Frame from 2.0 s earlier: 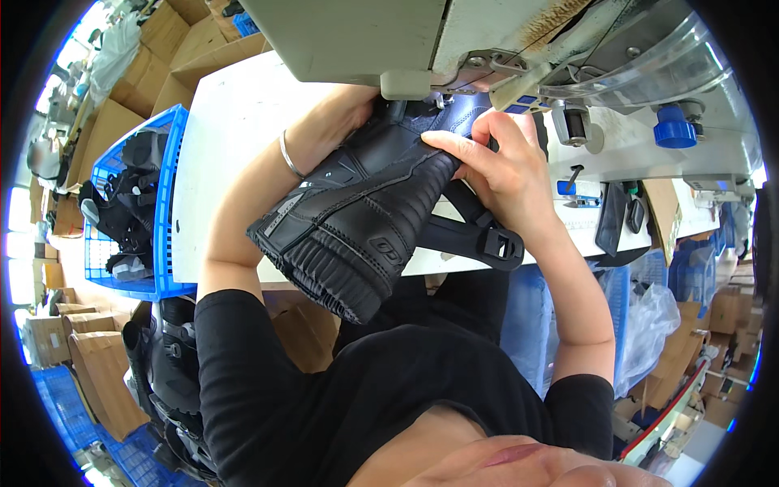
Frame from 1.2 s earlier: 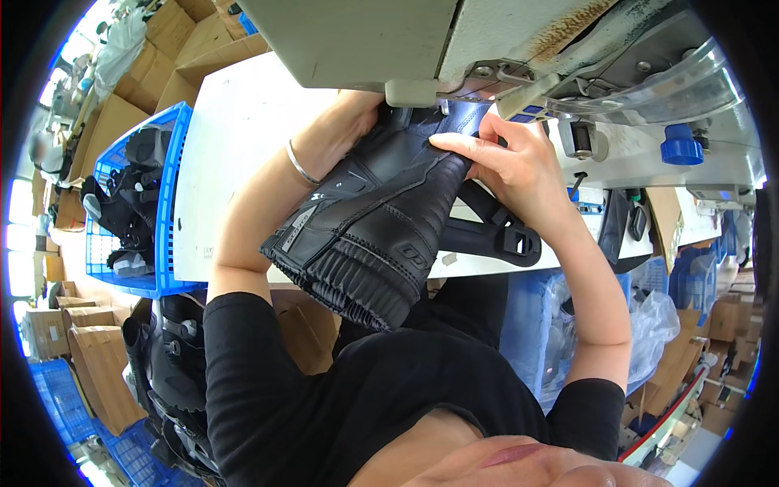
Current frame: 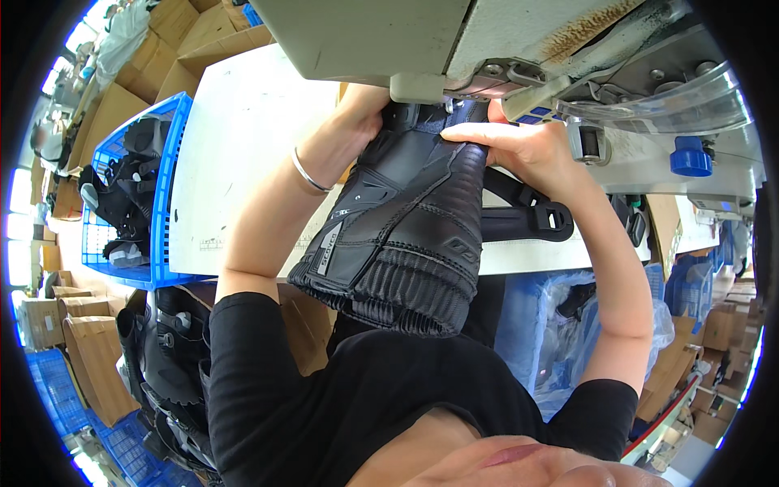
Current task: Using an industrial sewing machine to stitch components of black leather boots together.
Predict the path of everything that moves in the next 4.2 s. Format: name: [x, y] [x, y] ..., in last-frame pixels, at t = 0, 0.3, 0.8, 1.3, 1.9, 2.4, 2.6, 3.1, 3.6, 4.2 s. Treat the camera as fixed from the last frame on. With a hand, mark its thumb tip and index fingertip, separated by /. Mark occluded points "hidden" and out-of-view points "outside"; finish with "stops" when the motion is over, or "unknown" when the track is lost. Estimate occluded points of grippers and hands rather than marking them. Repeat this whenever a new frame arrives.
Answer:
black leather boot upper with buckle straps: [402, 219] [418, 217] [441, 214] [505, 165] [507, 158] [499, 172] [513, 159] stops
left hand: [421, 51]/[426, 51] [417, 59]/[423, 61] [384, 58]/[400, 68] [396, 110]/[407, 109] [418, 108]/[428, 102] [405, 130]/[426, 108] [416, 119]/[431, 102] [420, 113]/[431, 94] [411, 120]/[426, 94] [419, 117]/[430, 97]
right hand: [481, 155]/[452, 132] [483, 148]/[456, 131] [554, 165]/[535, 154] [606, 181]/[585, 146] [739, 239]/[744, 232] [754, 197]/[752, 190] unknown

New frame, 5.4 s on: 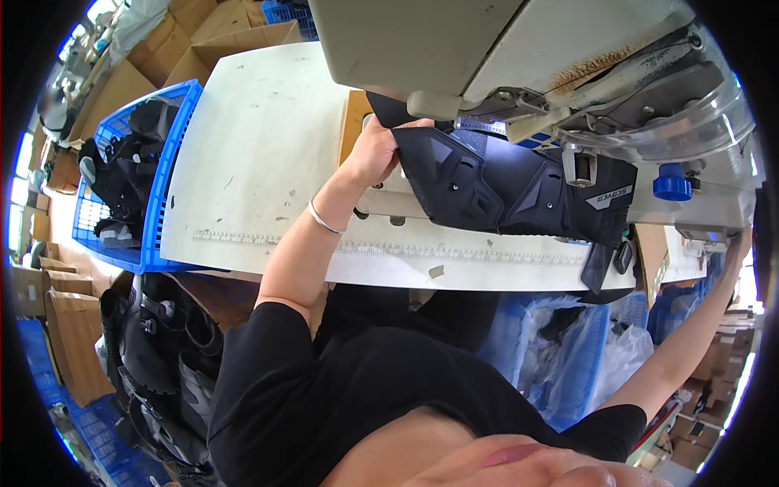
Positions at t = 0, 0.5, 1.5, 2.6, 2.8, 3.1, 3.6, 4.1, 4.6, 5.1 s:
black leather boot upper with buckle straps: [509, 183] [508, 184] [508, 184] [464, 155] stops
left hand: [425, 125]/[432, 113] [417, 124]/[427, 116] [421, 122]/[430, 114] [425, 200]/[450, 157] [434, 179]/[455, 143] [438, 177]/[454, 145] [440, 177]/[455, 149] [442, 174]/[453, 146] [431, 164]/[455, 144] [435, 163]/[453, 149]
right hand: [745, 216]/[739, 207] [742, 217]/[739, 207] [582, 209]/[619, 184] [533, 114]/[540, 101] [487, 172]/[503, 134] [485, 151]/[499, 134] [530, 135]/[521, 130] [521, 140]/[519, 136] [521, 145]/[519, 139] [530, 148]/[519, 143]

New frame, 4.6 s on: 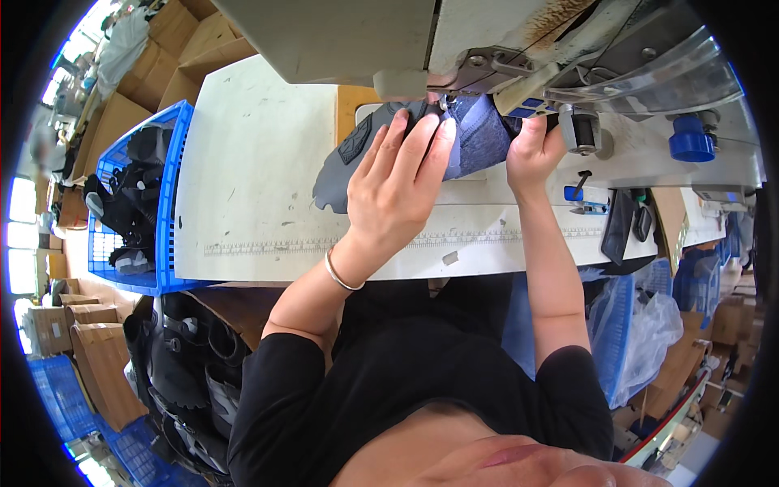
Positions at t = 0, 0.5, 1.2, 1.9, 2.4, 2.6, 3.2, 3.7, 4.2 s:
black leather boot upper with buckle straps: [463, 138] [462, 138] [453, 138] [468, 136] [482, 129] [458, 134] stops
left hand: [424, 149]/[445, 125] [428, 148]/[445, 131] [434, 146]/[433, 144] [428, 149]/[440, 143] [427, 148]/[437, 142] [426, 149]/[438, 142] [415, 133]/[437, 123] [414, 136]/[436, 122] [427, 140]/[443, 125]
right hand: [520, 116]/[517, 110] [529, 117]/[517, 114] [629, 190]/[647, 171] unknown

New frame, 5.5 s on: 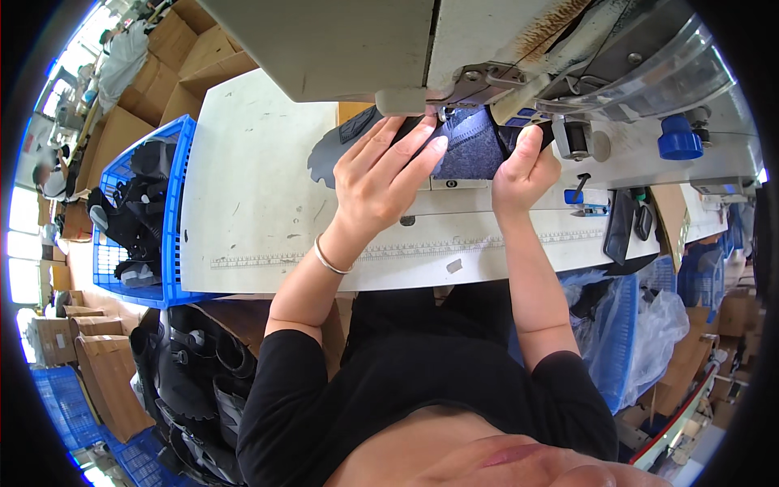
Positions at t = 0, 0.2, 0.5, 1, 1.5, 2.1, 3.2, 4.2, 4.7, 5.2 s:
black leather boot upper with buckle straps: [453, 144] [453, 142] [451, 140] [449, 136] [430, 131] [228, 198] [230, 239] [209, 479] hidden hidden
black leather boot upper with buckle straps: hidden hidden hidden hidden hidden hidden hidden [139, 199] [139, 199] [166, 161]
left hand: [422, 146]/[438, 140] [420, 143]/[436, 137] [413, 139]/[435, 132] [412, 158]/[433, 137] [365, 112]/[385, 101] [226, 230]/[206, 211] [222, 273]/[211, 254] [204, 456]/[186, 450] [154, 236]/[147, 232] [164, 188]/[160, 208]
right hand: [522, 130]/[511, 148] [522, 130]/[511, 149] [517, 127]/[511, 148] [516, 111]/[510, 117] [503, 115]/[507, 118] [436, 216]/[406, 219] [327, 257]/[314, 259] [337, 274]/[331, 273] [329, 260]/[327, 257] [328, 269]/[328, 267]

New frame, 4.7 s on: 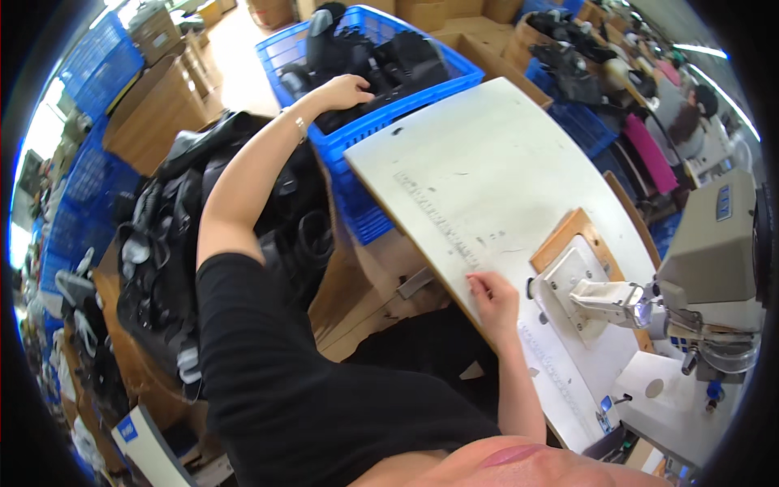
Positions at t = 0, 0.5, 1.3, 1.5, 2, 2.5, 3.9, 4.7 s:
black leather boot upper with buckle straps: [405, 65] [416, 70] [472, 226] [474, 249] [526, 379] [529, 385] [522, 379] [519, 384]
left hand: [368, 97]/[361, 85] [389, 78]/[365, 83] [433, 287]/[446, 285] [435, 323]/[455, 323] [543, 333]/[570, 324] [571, 354]/[573, 338] [566, 331]/[551, 322] [564, 358]/[552, 333]
right hand: [472, 282]/[472, 278] [467, 287]/[468, 286] [555, 287]/[590, 272] [526, 317]/[541, 312] [569, 408]/[578, 408] [581, 391]/[576, 397] [592, 396]/[593, 380] [578, 404]/[587, 398]

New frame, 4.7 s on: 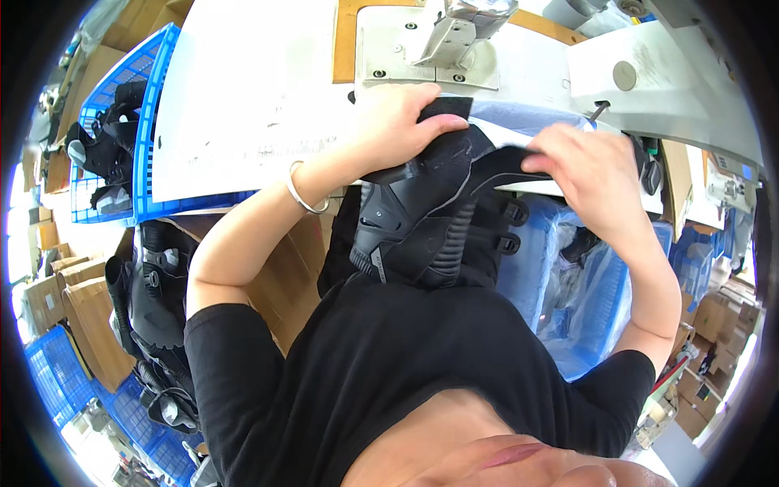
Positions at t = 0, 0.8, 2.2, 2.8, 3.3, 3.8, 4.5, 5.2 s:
black leather boot upper with buckle straps: [432, 201] [431, 187] [399, 124] [381, 106] [370, 103] [362, 101] [348, 95] [352, 99]
left hand: [464, 126]/[427, 114] [452, 108]/[433, 106] unknown
right hand: [528, 163]/[534, 146] [482, 92]/[482, 95] [522, 3]/outside [525, 19]/[536, 24] [474, 72]/[470, 26] [474, 63]/[465, 27] [466, 63]/[461, 29] [482, 61]/[461, 27]

